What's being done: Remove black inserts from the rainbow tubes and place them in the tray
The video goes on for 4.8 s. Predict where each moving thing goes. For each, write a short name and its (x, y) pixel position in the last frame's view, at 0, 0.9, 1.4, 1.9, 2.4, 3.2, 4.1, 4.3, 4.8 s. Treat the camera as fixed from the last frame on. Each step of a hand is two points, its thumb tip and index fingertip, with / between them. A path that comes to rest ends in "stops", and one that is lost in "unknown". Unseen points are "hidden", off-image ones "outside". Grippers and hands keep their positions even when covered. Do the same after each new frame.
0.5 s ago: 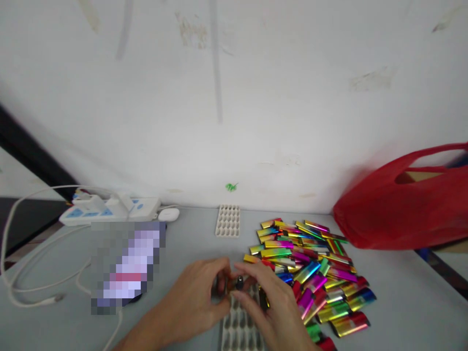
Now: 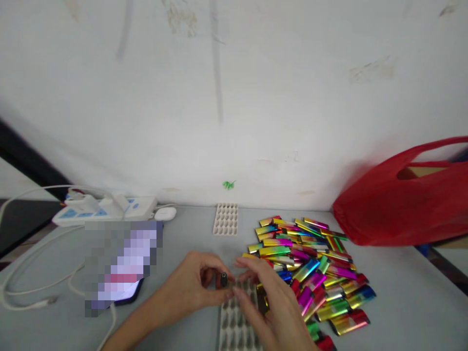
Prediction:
blue and gold metallic tube: hidden (274, 286) (273, 284) (268, 277) (270, 264) (286, 261) (282, 271) (284, 268) (280, 271)
left hand: (236, 295)/(232, 290) (234, 302)/(233, 288) (235, 303)/(232, 287) (234, 302)/(229, 289) (234, 299)/(227, 289) (228, 290)/(227, 283) (235, 307)/(231, 272) (236, 297)/(230, 276) (234, 288)/(231, 278)
right hand: (243, 292)/(238, 263) (272, 291)/(269, 286) (274, 287)/(277, 283) (272, 276)/(274, 278) (265, 257)/(267, 264) (291, 243)/(274, 269) (287, 249)/(279, 290) (289, 248)/(282, 287) (285, 251)/(278, 293)

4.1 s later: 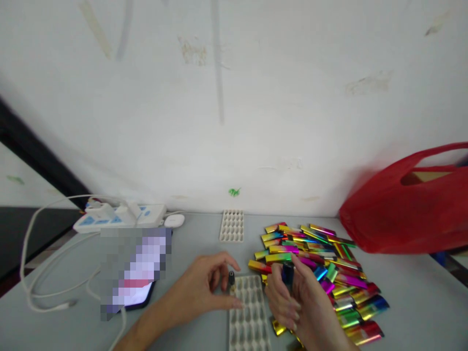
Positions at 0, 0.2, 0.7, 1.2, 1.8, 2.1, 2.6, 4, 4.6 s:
left hand: (243, 313)/(238, 278) (243, 302)/(237, 282) (242, 294)/(238, 283) (240, 305)/(242, 270) (237, 297)/(236, 287) stops
right hand: (293, 253)/(286, 296) (294, 253)/(289, 292) (290, 255)/(285, 298) (293, 255)/(287, 299) (291, 255)/(288, 301) (291, 255)/(288, 301) (292, 255)/(289, 300) (290, 256)/(287, 299) (289, 262)/(290, 305)

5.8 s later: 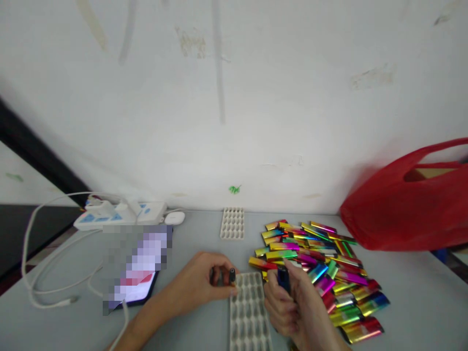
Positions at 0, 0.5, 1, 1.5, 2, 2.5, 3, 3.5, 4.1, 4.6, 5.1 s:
blue and gold metallic tube: (284, 280) (282, 281) (266, 280) (249, 278) (246, 281) (246, 282) (240, 277) stops
green and gold metallic tube: (282, 254) (282, 254) (282, 254) (282, 254) (282, 254) (282, 254) (282, 254) (282, 254) (278, 257) (281, 256) (281, 270)

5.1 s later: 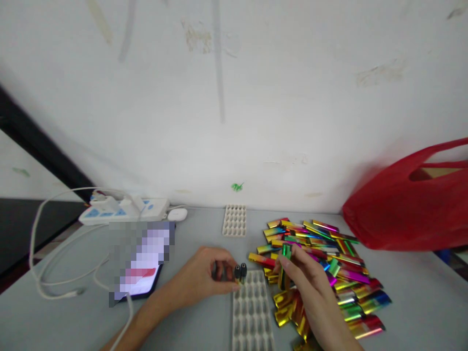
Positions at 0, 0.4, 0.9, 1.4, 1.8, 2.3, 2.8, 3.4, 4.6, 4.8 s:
green and gold metallic tube: (284, 265) (265, 267) (259, 269) (268, 266) (268, 266) (265, 268) stops
right hand: (280, 255)/(283, 268) (255, 255)/(252, 259) (260, 249)/(250, 284) (265, 243)/(262, 282) (266, 243)/(263, 283) (266, 244)/(263, 285) (260, 252)/(262, 287) (260, 250)/(262, 286) (260, 251)/(263, 287) (263, 246)/(253, 274)

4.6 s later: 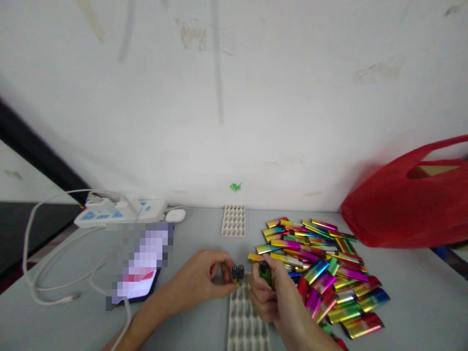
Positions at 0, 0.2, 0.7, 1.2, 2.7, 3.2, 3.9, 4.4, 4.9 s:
green and gold metallic tube: (265, 274) (262, 272) (255, 267) (257, 270) (267, 263) (256, 269) (249, 270) (247, 275) (247, 275)
right hand: (259, 253)/(263, 289) (262, 248)/(253, 276) (252, 263)/(245, 263) (252, 266)/(244, 262) (255, 257)/(252, 262) (249, 274)/(250, 282) (246, 282)/(242, 280) (256, 278)/(246, 259) (259, 264)/(256, 262)

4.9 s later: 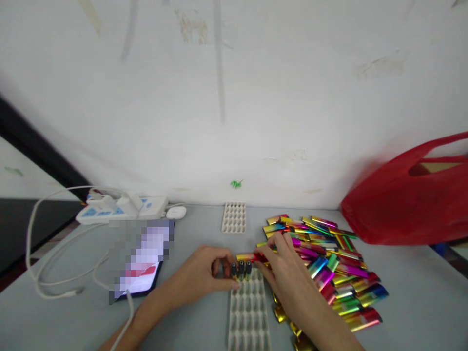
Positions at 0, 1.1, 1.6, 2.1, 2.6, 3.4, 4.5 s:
red and gold metallic tube: (253, 257) (254, 252) (256, 249) (279, 255) (282, 262) (274, 264) (273, 267)
right hand: (259, 259)/(256, 258) (258, 253)/(259, 257) (263, 240)/(260, 241) (276, 232)/(272, 228) (277, 231)/(263, 248) (266, 244)/(274, 277) (265, 247)/(268, 281)

